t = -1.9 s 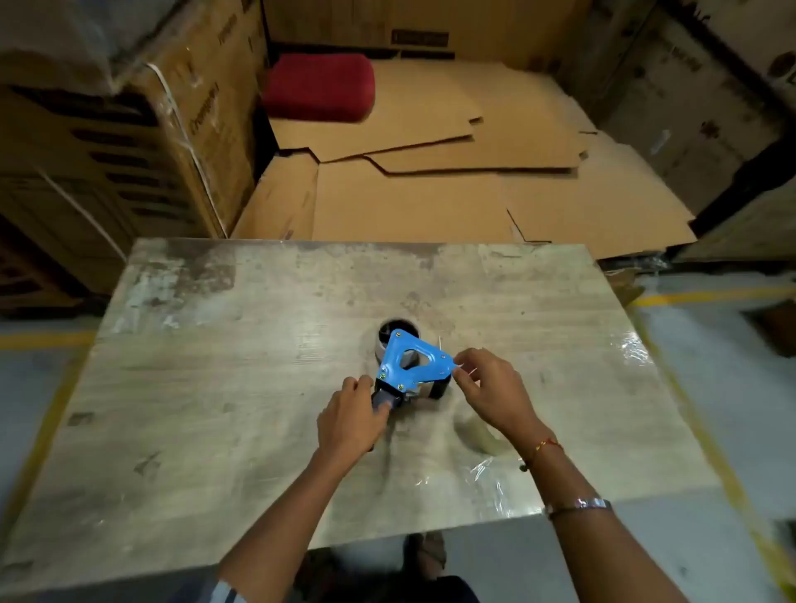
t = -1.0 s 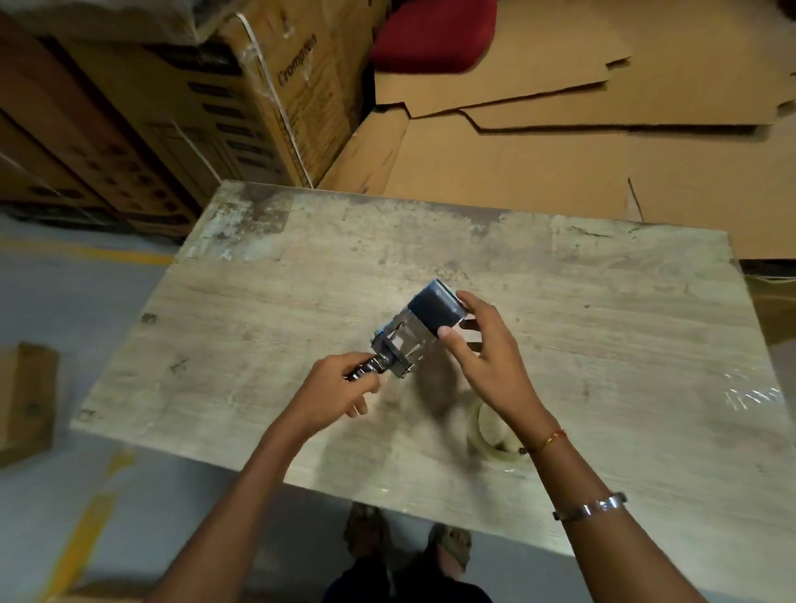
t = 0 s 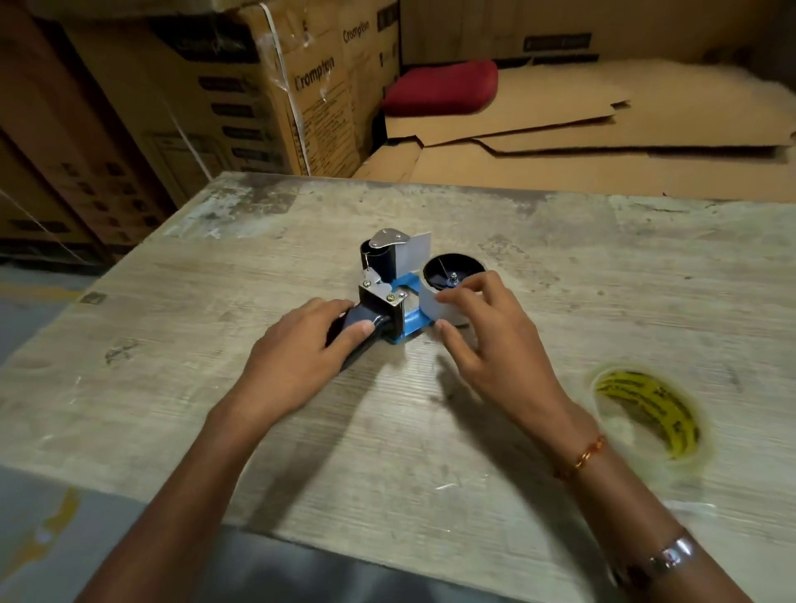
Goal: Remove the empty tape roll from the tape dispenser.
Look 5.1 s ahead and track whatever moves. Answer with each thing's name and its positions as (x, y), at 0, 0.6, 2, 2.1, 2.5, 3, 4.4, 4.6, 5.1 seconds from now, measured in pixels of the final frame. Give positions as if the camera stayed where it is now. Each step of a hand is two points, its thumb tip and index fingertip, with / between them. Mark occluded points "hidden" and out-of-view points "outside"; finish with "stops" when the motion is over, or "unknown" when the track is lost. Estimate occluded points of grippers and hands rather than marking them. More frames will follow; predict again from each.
blue tape dispenser with black handle: (400, 298) (384, 375) (377, 417) (379, 421) (364, 422) (364, 421) (358, 422) (361, 420) (367, 403)
empty white tape core: (451, 290) (453, 392) (449, 448) (448, 454) (425, 463) (418, 469) (412, 474) (410, 475) (416, 451)
left hand: (370, 318)/(360, 305) (328, 392)/(337, 348) (310, 427)/(317, 369) (310, 427)/(322, 370) (346, 464)/(351, 422) (406, 508)/(397, 445) (426, 549)/(400, 399) (394, 463)/(396, 435) (379, 419)/(367, 450)
right hand: (439, 322)/(438, 299) (441, 400)/(470, 329) (435, 479)/(479, 375) (433, 483)/(476, 377) (433, 496)/(461, 391) (440, 507)/(444, 414) (423, 521)/(443, 422) (446, 449)/(444, 424) (449, 421)/(450, 440)

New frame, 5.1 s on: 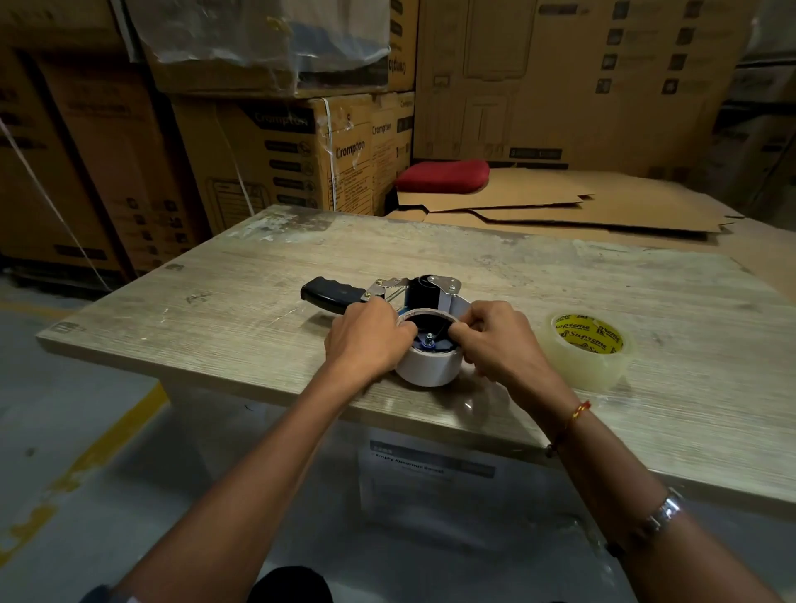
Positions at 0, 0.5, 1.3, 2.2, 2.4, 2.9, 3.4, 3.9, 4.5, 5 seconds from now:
empty white tape core: (429, 347) (427, 346) (431, 340) (428, 339) (428, 338) (427, 333) (428, 328) (432, 329) (433, 327) (432, 321)
left hand: (405, 323)/(393, 348) (414, 383)/(415, 345) (415, 354)/(414, 348) (445, 385)/(417, 300) (445, 381)/(415, 303) (441, 376)/(412, 303) (437, 374)/(414, 310) (430, 375)/(419, 301) (413, 368)/(405, 343) (429, 369)/(407, 267)
right hand: (453, 324)/(454, 338) (445, 375)/(446, 351) (450, 354)/(448, 345) (419, 363)/(439, 281) (419, 363)/(446, 284) (416, 359)/(452, 289) (416, 345)/(441, 273) (439, 366)/(454, 303) (432, 362)/(457, 316) (427, 352)/(458, 304)

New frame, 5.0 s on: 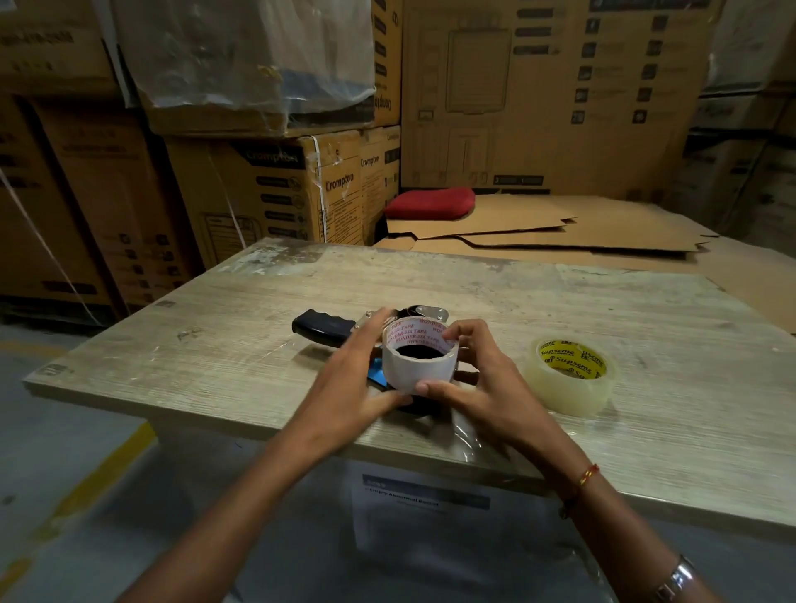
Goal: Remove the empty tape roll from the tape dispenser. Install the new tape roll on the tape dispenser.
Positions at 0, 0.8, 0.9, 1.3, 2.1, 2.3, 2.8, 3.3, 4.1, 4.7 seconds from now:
blue tape dispenser with black handle: (383, 346) (379, 334) (378, 327) (378, 318) stops
empty white tape core: (419, 354) (465, 316) (471, 320) (498, 354) (503, 362) (493, 345) (550, 325) (579, 345) stops
clear tape roll with yellow core: (571, 375) (571, 375) (571, 375) (571, 375) (571, 375) (571, 375) (646, 371) (651, 378) (436, 363) (448, 372)
left hand: (419, 401)/(394, 301) (424, 385)/(397, 327) (423, 371)/(396, 320) (464, 348)/(458, 312) (510, 376)/(489, 357) (504, 337)/(483, 355) (576, 317)/(530, 323) (574, 341)/(549, 338) (392, 361)/(405, 359) (401, 360)/(420, 362)
right hand: (415, 385)/(444, 337) (489, 314)/(473, 325) (500, 317)/(476, 327) (494, 388)/(512, 330) (569, 374)/(574, 338) (562, 394)/(573, 365) (665, 377)/(665, 391) (680, 389)/(674, 405) (477, 371)/(483, 339) (459, 372)/(473, 342)

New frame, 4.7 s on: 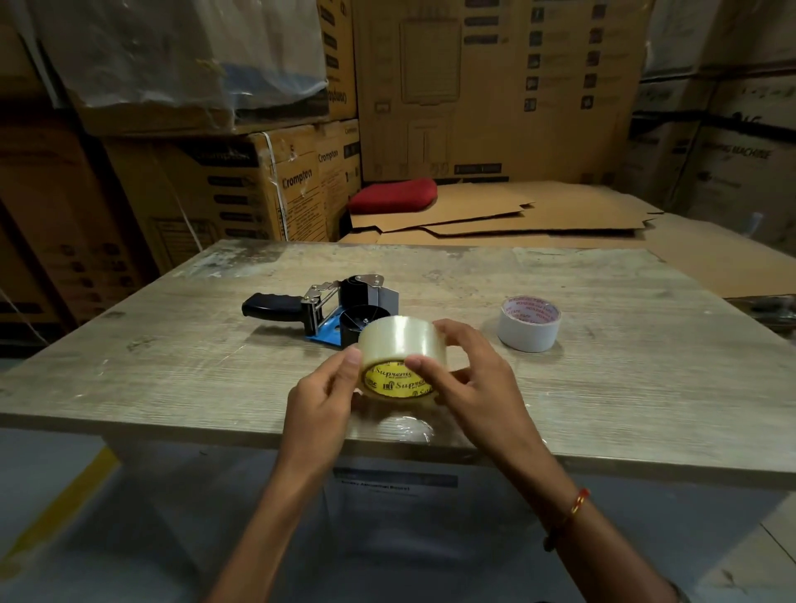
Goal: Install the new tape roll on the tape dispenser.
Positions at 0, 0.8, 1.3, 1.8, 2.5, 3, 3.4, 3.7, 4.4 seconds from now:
clear tape roll with yellow core: (402, 357) (411, 351) (413, 358) (414, 359) (403, 361) (394, 363) (416, 362) (439, 362) (418, 356)
left hand: (355, 350)/(376, 350) (423, 361)/(395, 328) (418, 365)/(404, 326) (409, 361)/(406, 329) (398, 355)/(406, 335) (393, 341)/(388, 335) (399, 324)/(391, 327) (411, 315)/(406, 322) (373, 325)/(377, 331)
right hand: (411, 356)/(425, 326) (446, 338)/(444, 316) (432, 353)/(435, 346) (430, 345)/(431, 340) (420, 340)/(418, 336) (409, 342)/(412, 317) (406, 364)/(433, 293) (427, 355)/(448, 290) (421, 343)/(420, 342)

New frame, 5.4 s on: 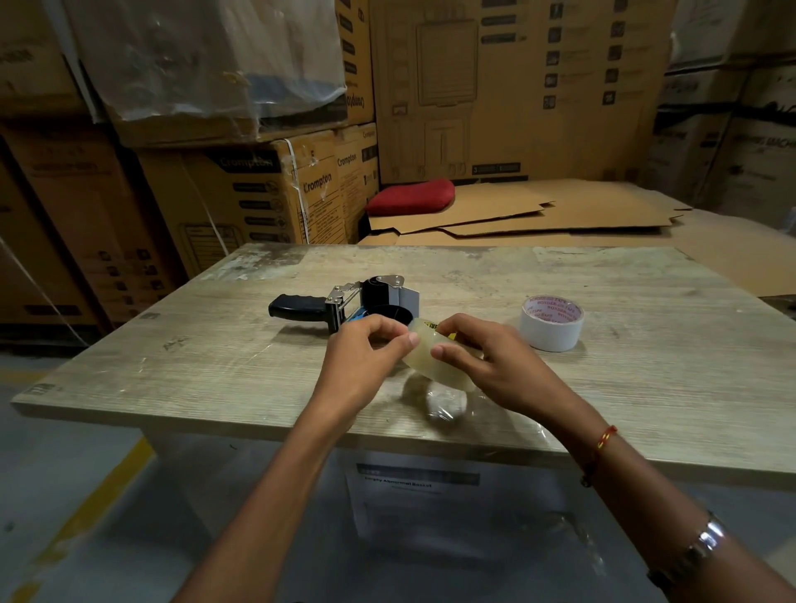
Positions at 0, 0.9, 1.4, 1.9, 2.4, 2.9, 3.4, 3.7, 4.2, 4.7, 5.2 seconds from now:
clear tape roll with yellow core: (442, 354) (474, 352) (470, 355) (460, 359) (465, 358) (472, 354) (455, 357) (452, 352) (426, 313) (464, 350) (484, 351)
left hand: (412, 336)/(410, 333) (436, 339)/(444, 333) (427, 340)/(425, 346) (400, 359)/(400, 367) (383, 358)/(388, 362) (377, 357)/(379, 364) (359, 345)/(359, 353) (358, 332)/(358, 344) (323, 299)/(324, 307) (360, 327)/(357, 319) (360, 344)/(374, 328)
right hand: (436, 344)/(433, 336) (476, 348)/(469, 341) (473, 352)/(465, 342) (441, 367)/(459, 362) (454, 372)/(455, 354) (446, 360)/(461, 354) (447, 376)/(460, 330) (447, 363)/(467, 351) (420, 326)/(443, 310) (459, 301)/(474, 334) (477, 301)/(482, 321)

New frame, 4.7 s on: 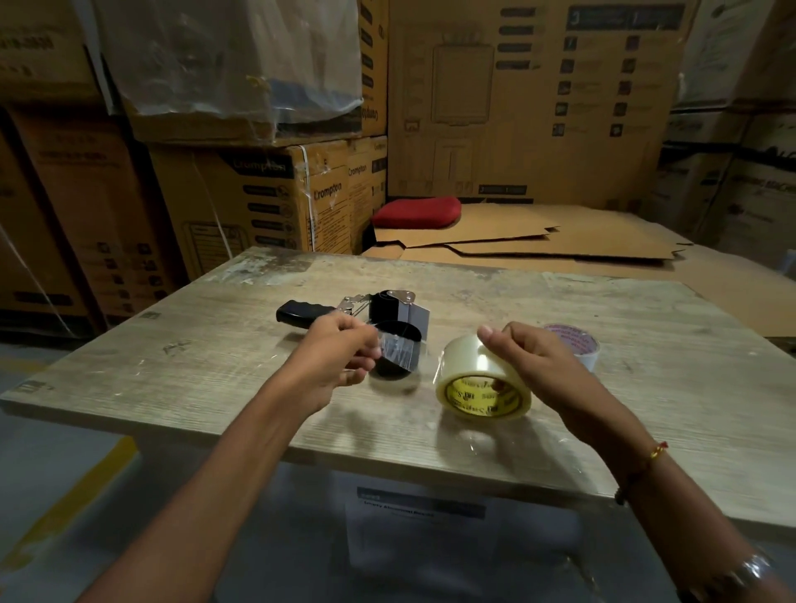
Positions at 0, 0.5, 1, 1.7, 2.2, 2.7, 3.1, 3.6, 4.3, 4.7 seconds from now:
blue tape dispenser with black handle: (367, 326) (367, 326) (367, 326) (367, 326) (367, 330) (399, 355) (399, 358) (403, 362) (403, 358) (414, 375)
clear tape roll with yellow core: (483, 378) (501, 379) (503, 402) (488, 369) (449, 334) (473, 345) (457, 347) (454, 354) (449, 369) (456, 354)
left hand: (374, 345)/(372, 337) (373, 363)/(387, 346) (415, 391)/(419, 372) (350, 351)/(368, 336) (411, 368)/(388, 322) (425, 380)/(416, 340) (360, 339)/(353, 337) (366, 356)/(352, 367) (368, 360)/(351, 359) (413, 376)/(399, 392)
right hand: (482, 328)/(493, 361) (499, 328)/(498, 347) (499, 356)/(509, 352) (483, 386)/(505, 329) (445, 346)/(474, 302) (464, 362)/(495, 311) (439, 362)/(476, 314) (437, 364)/(472, 319) (436, 384)/(462, 337) (431, 367)/(433, 358)

